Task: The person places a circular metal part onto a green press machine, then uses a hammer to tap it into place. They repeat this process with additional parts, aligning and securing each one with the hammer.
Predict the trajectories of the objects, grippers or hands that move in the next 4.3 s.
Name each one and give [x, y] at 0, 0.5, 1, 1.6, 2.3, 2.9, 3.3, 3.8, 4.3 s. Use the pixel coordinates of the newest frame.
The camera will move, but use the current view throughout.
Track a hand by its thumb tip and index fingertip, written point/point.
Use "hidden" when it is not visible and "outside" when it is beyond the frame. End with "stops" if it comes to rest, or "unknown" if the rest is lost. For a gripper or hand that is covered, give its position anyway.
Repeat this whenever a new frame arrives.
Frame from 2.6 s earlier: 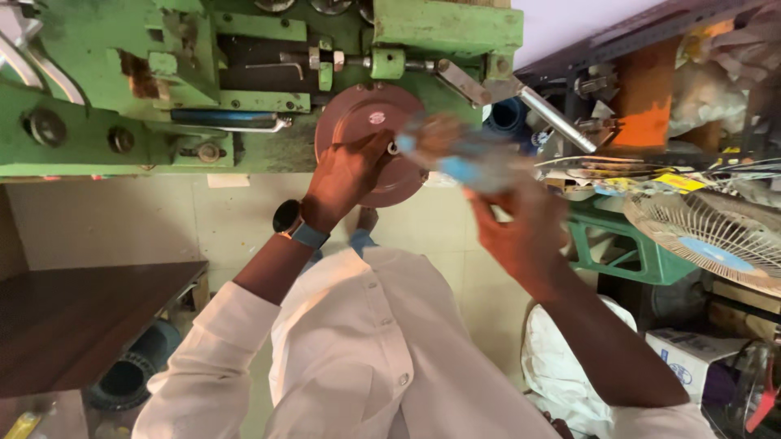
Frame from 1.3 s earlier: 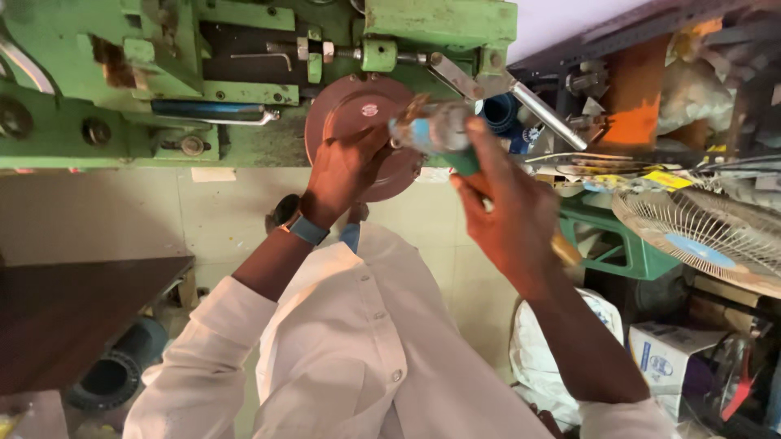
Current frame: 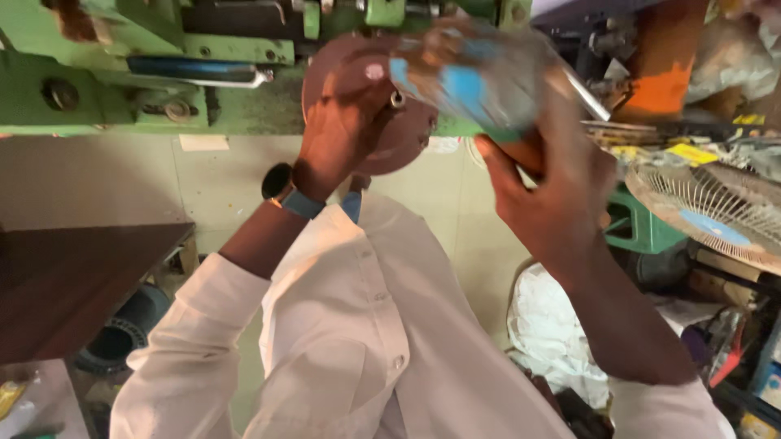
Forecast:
blue-headed hammer with wooden handle: [506, 128] [494, 149] [491, 118] [447, 135] [476, 150] [442, 107] stops
round maroon metal motor cover: [370, 104] [369, 102] [368, 102] [360, 98] [307, 110] [285, 128] [333, 115] [352, 92] [359, 104]
steel punch rod: [393, 100] [393, 103] [394, 106] [320, 104] [211, 101] [237, 111] [253, 118] [332, 115] [351, 122]
left hand: [392, 109]/[388, 95] [400, 117]/[401, 100] [392, 114]/[397, 99] [369, 110]/[379, 81] [202, 95]/[218, 85] [215, 126]/[234, 88] [246, 120]/[251, 113] [335, 125]/[333, 99] [349, 128]/[356, 101]
right hand: [473, 144]/[524, 86] [469, 154]/[516, 99] [474, 144]/[521, 93] [447, 158]/[454, 108] [469, 165]/[512, 119] [429, 109]/[475, 69] stops

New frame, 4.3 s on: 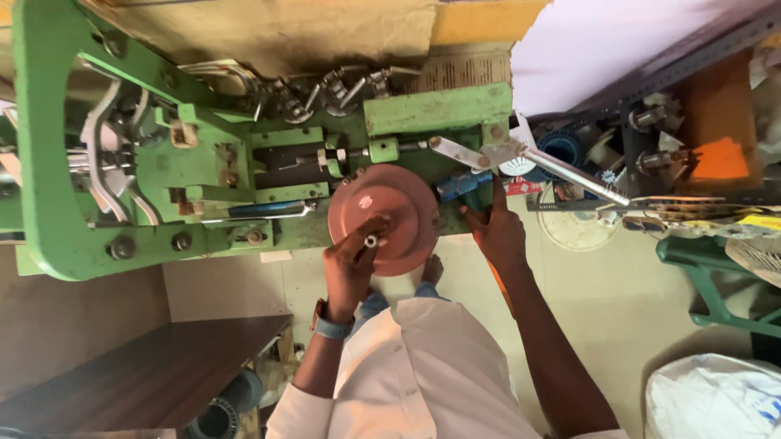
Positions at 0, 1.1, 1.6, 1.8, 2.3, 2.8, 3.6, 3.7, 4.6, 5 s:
blue-headed hammer with wooden handle: [473, 205] [481, 215] [502, 256] [419, 243] [451, 231] [494, 226] [454, 211] stops
round maroon metal motor cover: [383, 221] [386, 217] [386, 215] [384, 215] [382, 216] [389, 212] stops
steel punch rod: [375, 237] [392, 220] [401, 216] [402, 215] [405, 213] [395, 215] stops
left hand: [377, 240]/[380, 219] [392, 225]/[397, 212] [401, 222]/[404, 207] [405, 218]/[405, 204] [406, 218]/[407, 202] [383, 222]/[377, 193] [360, 210]/[364, 206] [361, 211]/[367, 211] [364, 217]/[376, 230] [425, 238]/[377, 184]
right hand: [462, 211]/[498, 175] [467, 212]/[501, 158] [497, 259]/[549, 195] [426, 231]/[425, 181] [455, 223]/[478, 164] [489, 224]/[525, 168] [468, 200]/[472, 175] [443, 219]/[443, 189] [405, 218]/[401, 206] [409, 219]/[402, 205]

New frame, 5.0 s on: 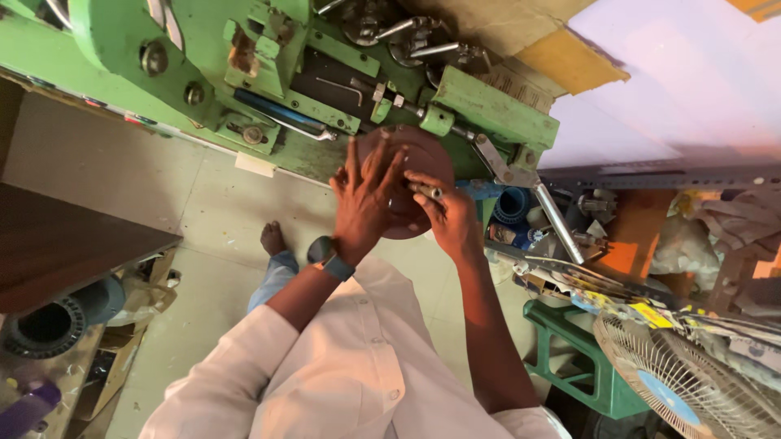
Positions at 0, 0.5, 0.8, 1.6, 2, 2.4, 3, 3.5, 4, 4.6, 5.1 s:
blue-headed hammer with wooden handle: [483, 210] [483, 210] [479, 214] [463, 262] [491, 253] [480, 227] [494, 218] [494, 218] [483, 246] [496, 193] [498, 235]
steel punch rod: [425, 190] [426, 182] [423, 181] [423, 181] [423, 181] [420, 177] [413, 174] [421, 176] [417, 174] [408, 198] [411, 194]
left hand: [411, 219]/[400, 148] [411, 216]/[410, 159] [404, 219]/[395, 139] [397, 216]/[393, 136] [398, 216]/[397, 139] [405, 185]/[410, 166] [381, 198]/[395, 171] [400, 204]/[407, 172] [401, 204]/[411, 169] [397, 206]/[409, 185] [397, 206]/[415, 182]
right hand: [415, 196]/[414, 179] [414, 190]/[424, 171] [463, 221]/[494, 201] [459, 267]/[447, 250] [483, 257]/[492, 229] [469, 228]/[479, 211] [398, 189]/[406, 167] [429, 183]/[429, 168] [478, 275]/[484, 250] [475, 224]/[481, 189] [487, 248]/[489, 223]

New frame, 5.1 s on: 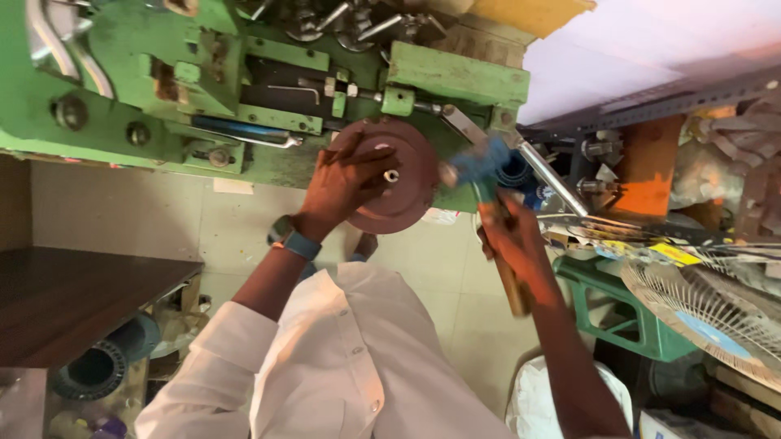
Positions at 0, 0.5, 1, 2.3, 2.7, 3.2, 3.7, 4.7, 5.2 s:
blue-headed hammer with wooden handle: [489, 200] [454, 259] [369, 253] [447, 213] [499, 235] [471, 214] [465, 197] stops
round maroon metal motor cover: [383, 176] [381, 176] [384, 175] [384, 172] [385, 174] [385, 174] [385, 174] [383, 180] [494, 258]
steel punch rod: [389, 177] [376, 178] [392, 163] [386, 158] [397, 168] [236, 172] [352, 256] [407, 259] [437, 312]
left hand: [385, 191]/[397, 163] [375, 188]/[388, 161] [380, 184]/[384, 157] [376, 180]/[379, 156] [395, 177]/[402, 156] [252, 177]/[258, 162] [341, 274]/[348, 248] [338, 203]/[328, 174] [362, 224]/[368, 165]
right hand: [482, 215]/[482, 188] [447, 290]/[442, 253] [374, 281]/[368, 234] [429, 240]/[447, 200] [480, 245]/[494, 225] [471, 215]/[465, 205] [441, 224]/[440, 205] [409, 221]/[410, 208] [483, 286]/[466, 273]

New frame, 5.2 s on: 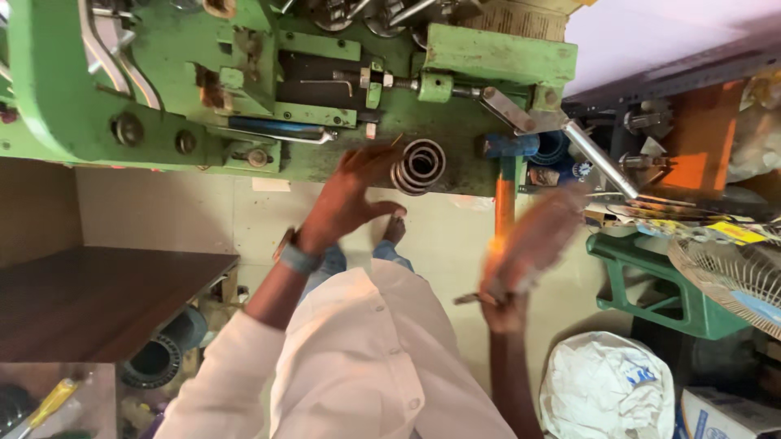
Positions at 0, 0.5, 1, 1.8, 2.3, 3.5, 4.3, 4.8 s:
round maroon metal motor cover: [537, 241] [611, 323] [614, 316] [653, 323] [642, 322] [621, 314] [570, 269] [422, 195]
steel punch rod: [477, 298] [516, 337] [525, 323] [532, 325] [525, 324] [518, 321] [500, 307] [487, 227]
left hand: [401, 214]/[406, 153] [408, 197]/[428, 150] [400, 201]/[408, 135] [396, 205]/[397, 139] [408, 205]/[394, 132] [414, 209]/[395, 131] outside/[458, 379] [360, 186]/[364, 159]
right hand: [525, 270]/[506, 257] [581, 339]/[578, 327] [591, 327]/[581, 320] [620, 340]/[623, 296] [608, 335]/[611, 296] [604, 331]/[595, 295] [559, 295]/[545, 270] [471, 218]/[468, 196]

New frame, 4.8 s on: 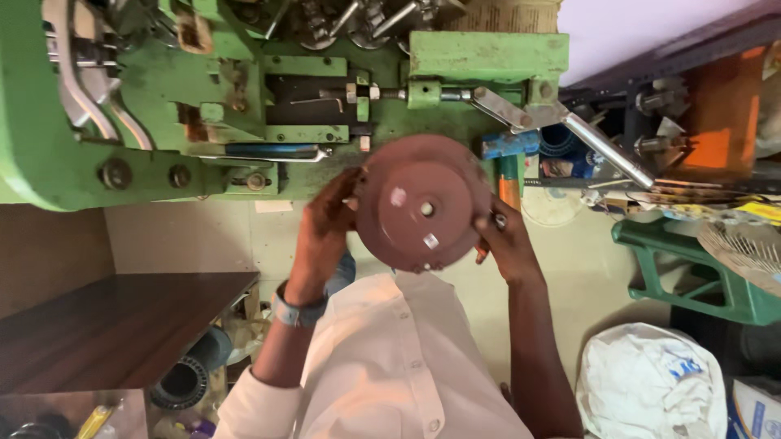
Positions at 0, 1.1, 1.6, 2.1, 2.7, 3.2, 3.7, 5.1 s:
round maroon metal motor cover: [423, 202] [414, 191] [407, 189] [407, 188] [408, 190] [406, 191] [413, 191] [410, 207]
steel punch rod: [495, 228] [482, 200] [477, 196] [476, 197] [482, 196] [480, 203] [486, 204] [492, 212]
left hand: [358, 200]/[361, 171] [355, 190]/[352, 167] [349, 192]/[345, 169] [348, 187]/[346, 166] [349, 188]/[349, 167] [348, 184]/[351, 163] [353, 188]/[354, 165] [347, 212]/[343, 187]
right hand: [478, 220]/[474, 198] [462, 182]/[456, 183] [457, 181]/[454, 179] [456, 184]/[453, 182] [459, 183]/[457, 187] [457, 190]/[455, 191] [463, 191]/[458, 199] [464, 203]/[466, 189]

